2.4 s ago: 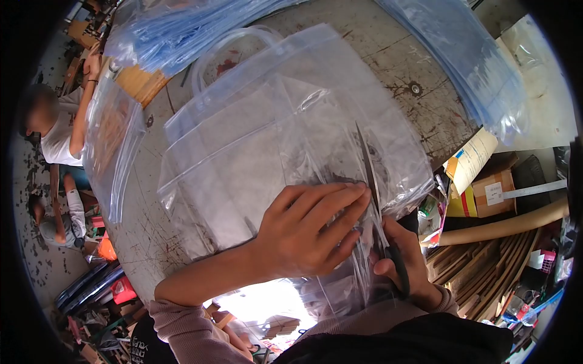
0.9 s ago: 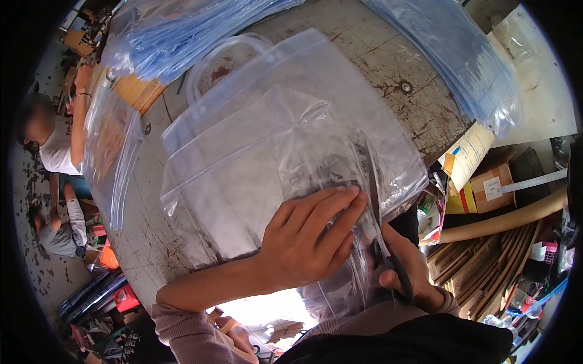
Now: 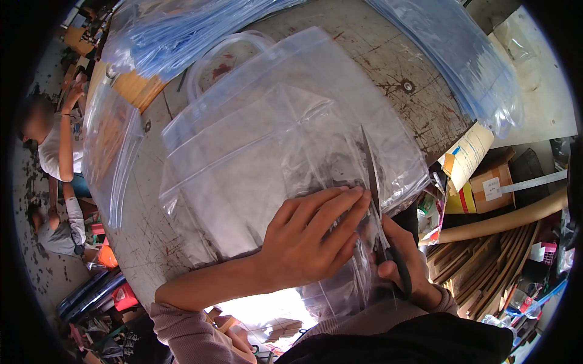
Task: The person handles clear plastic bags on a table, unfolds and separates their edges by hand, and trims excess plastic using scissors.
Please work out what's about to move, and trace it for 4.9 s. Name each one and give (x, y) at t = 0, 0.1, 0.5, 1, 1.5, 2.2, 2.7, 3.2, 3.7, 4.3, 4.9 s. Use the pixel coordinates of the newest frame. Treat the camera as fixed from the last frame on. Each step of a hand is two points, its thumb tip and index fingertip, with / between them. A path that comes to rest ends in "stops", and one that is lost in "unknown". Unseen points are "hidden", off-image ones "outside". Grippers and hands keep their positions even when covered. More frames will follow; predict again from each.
large black-handled scissors: (380, 227) (380, 228) (379, 225) (380, 224) (376, 221) (373, 217) (377, 212) (381, 210) (370, 226) (376, 231) (368, 244)
clear plastic bag: (278, 200) (278, 201) (277, 200) (278, 201) (277, 202) (274, 200) (277, 200) (279, 200) (271, 220) (269, 264) (285, 263)
left hand: (343, 233)/(364, 199) (343, 232)/(364, 198) (345, 234)/(366, 199) (346, 235)/(367, 202) (342, 231)/(361, 188) (342, 236)/(358, 189) (344, 241)/(365, 198) (348, 245)/(369, 206) (323, 205)/(313, 138) (299, 197)/(286, 185) (286, 197)/(282, 199)
right hand: (380, 274)/(367, 238) (379, 275)/(367, 238) (386, 270)/(368, 233) (385, 268)/(365, 226) (376, 275)/(365, 236) (378, 271)/(363, 230) (373, 273)/(365, 228) (387, 267)/(365, 223) (375, 293)/(359, 243) (383, 295)/(361, 249) (378, 305)/(374, 255)

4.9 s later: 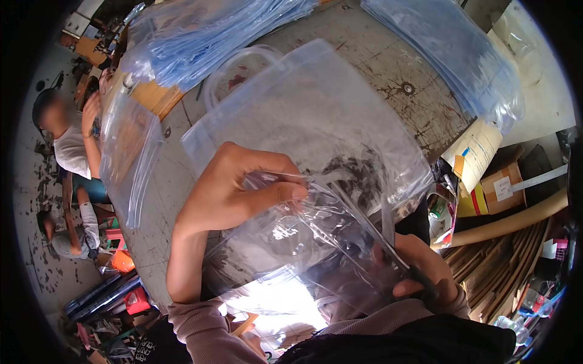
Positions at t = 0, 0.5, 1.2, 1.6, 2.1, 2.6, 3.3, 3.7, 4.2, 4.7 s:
large black-handled scissors: (375, 238) (392, 252) (368, 234) (366, 232) (371, 238) (368, 241) (373, 245) (372, 254) (392, 253) (399, 81)
clear plastic bag: (296, 250) (302, 245) (302, 249) (302, 247) (305, 252) (297, 260) (299, 267) (302, 279) (310, 287) (292, 224)
left hand: (296, 190)/(294, 193) (295, 189)/(296, 189) (298, 201)/(296, 197) (299, 196)/(294, 196) (305, 203)/(304, 202) (295, 206)/(294, 202) (302, 213)/(301, 206) (309, 221)/(306, 219) (313, 234)/(309, 229) (256, 148)/(258, 150)
right hand: (386, 297)/(382, 250) (414, 297)/(397, 255) (378, 298)/(369, 243) (380, 296)/(369, 246) (390, 305)/(372, 250) (377, 303)/(369, 253) (380, 309)/(369, 249) (376, 319)/(368, 254) (377, 313)/(374, 251) (415, 113)/(424, 88)

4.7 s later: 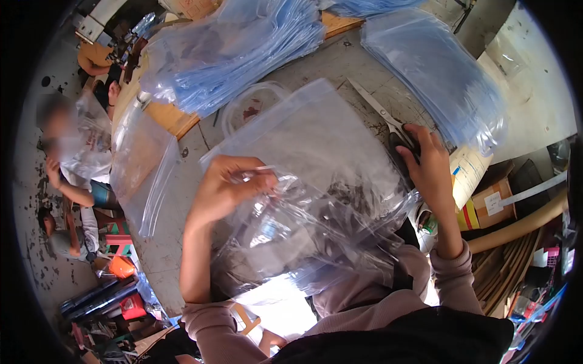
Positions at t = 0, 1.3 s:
clear plastic bag: (299, 237) (302, 219)
left hand: (273, 178)/(274, 180) (245, 140)/(272, 152)
right hand: (401, 147)/(409, 126) (419, 190)/(421, 196)

